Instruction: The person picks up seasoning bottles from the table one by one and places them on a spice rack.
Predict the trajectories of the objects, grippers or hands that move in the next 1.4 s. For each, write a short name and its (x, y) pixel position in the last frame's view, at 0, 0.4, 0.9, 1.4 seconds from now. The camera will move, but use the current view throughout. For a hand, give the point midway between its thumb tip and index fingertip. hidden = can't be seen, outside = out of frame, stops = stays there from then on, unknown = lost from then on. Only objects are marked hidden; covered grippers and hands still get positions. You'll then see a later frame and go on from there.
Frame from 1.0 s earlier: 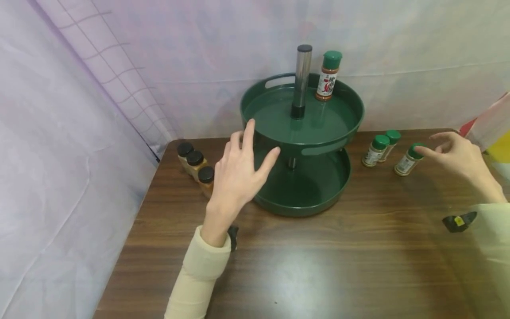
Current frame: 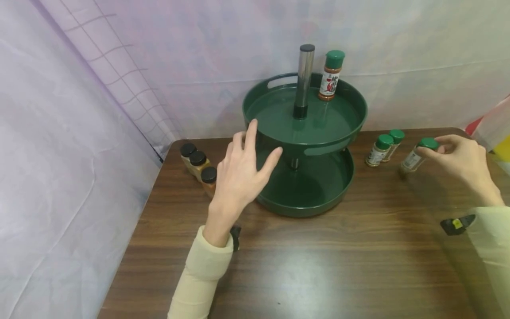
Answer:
green-capped seasoning bottle: (418, 155) (432, 128) (431, 88) (376, 65)
right hand: (424, 147) (444, 116) (442, 68) (384, 47)

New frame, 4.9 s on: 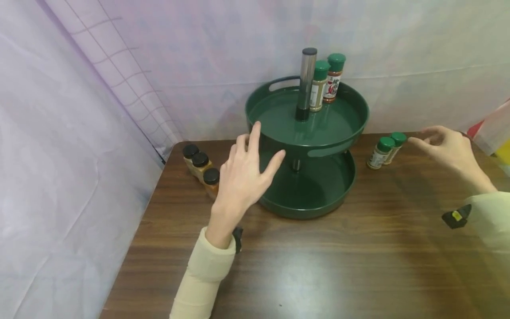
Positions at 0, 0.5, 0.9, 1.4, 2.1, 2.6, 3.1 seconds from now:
green-capped seasoning bottle: (396, 148) (396, 148) (394, 148) (407, 143) (445, 92) (414, 65) (360, 74)
right hand: (411, 137) (397, 143) (393, 143) (409, 137) (454, 78) (422, 50) (364, 63)

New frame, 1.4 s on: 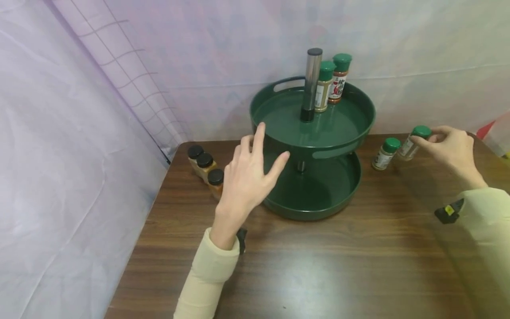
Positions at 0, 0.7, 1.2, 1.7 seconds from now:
green-capped seasoning bottle: (414, 144) (454, 92) (422, 65) (366, 74)
right hand: (416, 138) (463, 77) (431, 50) (371, 63)

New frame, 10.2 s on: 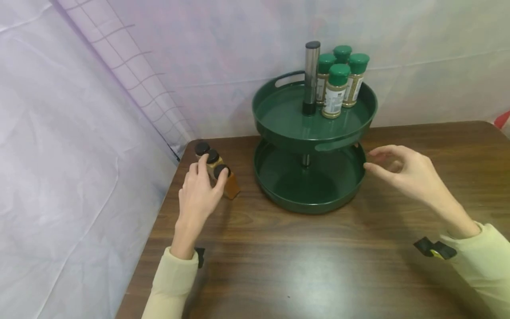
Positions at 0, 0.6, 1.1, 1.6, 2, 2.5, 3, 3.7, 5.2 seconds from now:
black-capped jar of orange-red spice: (229, 184) (229, 184) (229, 184) (229, 183) (230, 171) (253, 154) (263, 148) (271, 153) (272, 151)
left hand: (215, 162) (221, 168) (222, 170) (221, 172) (222, 161) (246, 141) (258, 135) (262, 139) (244, 129)
right hand: (364, 161) (320, 194) (323, 203) stops

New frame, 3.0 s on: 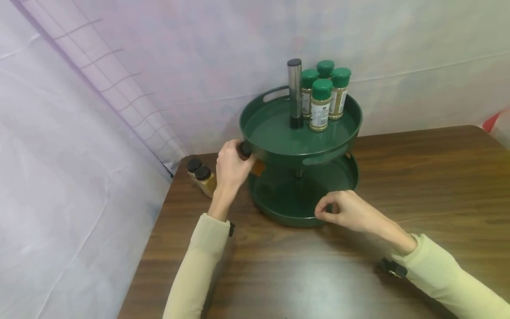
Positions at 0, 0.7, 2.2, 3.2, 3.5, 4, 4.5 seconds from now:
black-capped jar of orange-red spice: (253, 161) (262, 165) stops
left hand: (248, 148) (253, 152) (234, 143) (201, 170) (202, 172) (203, 173) (205, 166)

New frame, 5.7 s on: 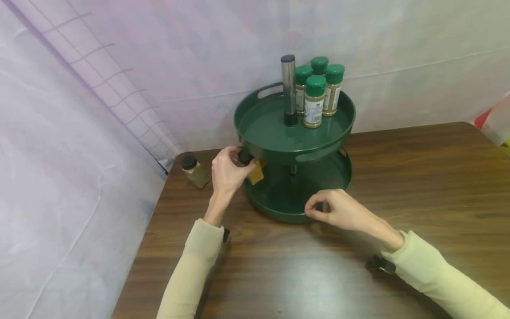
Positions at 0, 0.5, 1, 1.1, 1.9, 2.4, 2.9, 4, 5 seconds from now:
black-capped jar of olive-beige spice: (195, 173) (195, 173) (195, 173) (195, 173) (195, 173) (195, 173) (194, 173) (185, 168) (231, 177)
left hand: (246, 155) (248, 157) (248, 156) (247, 155) (214, 143) (193, 152) (188, 161) (186, 159) (231, 160)

